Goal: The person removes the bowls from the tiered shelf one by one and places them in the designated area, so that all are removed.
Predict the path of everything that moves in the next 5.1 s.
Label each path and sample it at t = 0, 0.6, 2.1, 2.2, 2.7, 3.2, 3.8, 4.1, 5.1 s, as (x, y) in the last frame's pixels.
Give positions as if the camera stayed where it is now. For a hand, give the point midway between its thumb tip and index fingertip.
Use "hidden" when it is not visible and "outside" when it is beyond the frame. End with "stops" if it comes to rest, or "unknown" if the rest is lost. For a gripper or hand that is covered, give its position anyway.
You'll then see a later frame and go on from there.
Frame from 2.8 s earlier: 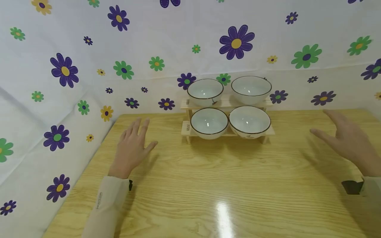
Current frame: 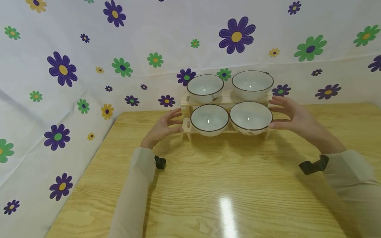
white bowl with dark rim: (251, 118) (251, 118) (252, 118) (253, 119) (256, 121) (256, 128) (252, 135) (247, 140) (219, 157)
right hand: (268, 111) (260, 115) (256, 116) (257, 117) (259, 119) (259, 126) (256, 135) (251, 140) (224, 154)

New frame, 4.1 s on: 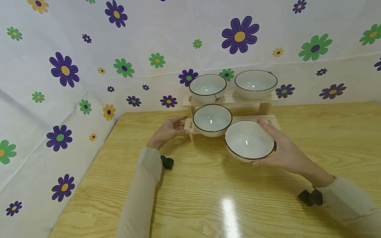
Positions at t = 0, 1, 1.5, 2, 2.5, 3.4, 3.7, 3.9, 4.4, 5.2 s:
white bowl with dark rim: (250, 141) (222, 158) (210, 162) (203, 165) (199, 170) (187, 165) stops
right hand: (255, 141) (227, 156) (217, 158) (209, 161) (205, 165) (200, 158) (206, 155) (210, 154) (218, 149) (225, 136)

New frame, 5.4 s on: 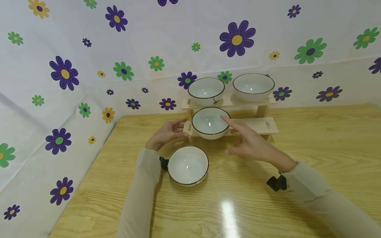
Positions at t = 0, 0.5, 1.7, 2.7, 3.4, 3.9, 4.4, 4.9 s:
white bowl with dark rim: (211, 123) (211, 123) (210, 123) (215, 121) (222, 127) (226, 130) (230, 133) (233, 138)
right hand: (224, 133) (222, 126) (214, 123) (221, 121) (228, 126) (231, 129) (235, 133) (238, 138)

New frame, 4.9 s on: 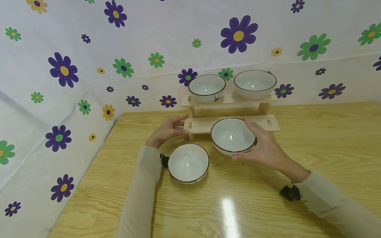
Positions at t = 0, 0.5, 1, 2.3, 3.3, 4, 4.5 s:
white bowl with dark rim: (233, 136) (235, 141) (235, 145) (234, 157) (231, 162) stops
right hand: (239, 136) (240, 140) (240, 144) (239, 154) (240, 157) (240, 127) (243, 116)

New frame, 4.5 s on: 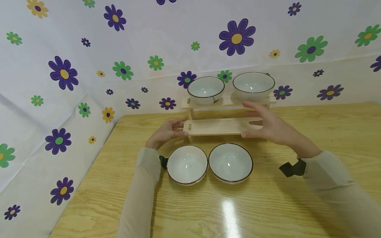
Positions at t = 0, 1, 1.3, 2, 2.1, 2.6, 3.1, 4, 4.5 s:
right hand: (241, 118) (270, 102) (269, 99) (264, 92) (263, 91) (257, 90) (257, 87) stops

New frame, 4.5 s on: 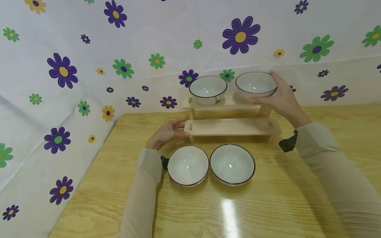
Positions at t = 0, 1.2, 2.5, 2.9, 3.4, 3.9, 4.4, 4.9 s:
large white bowl with dark rim: (257, 86) (266, 94) (274, 105) (276, 108) (279, 113) (280, 119) (282, 125) (282, 132)
right hand: (258, 85) (269, 95) (277, 106) (279, 110) (283, 114) (283, 120) (285, 127) (287, 134)

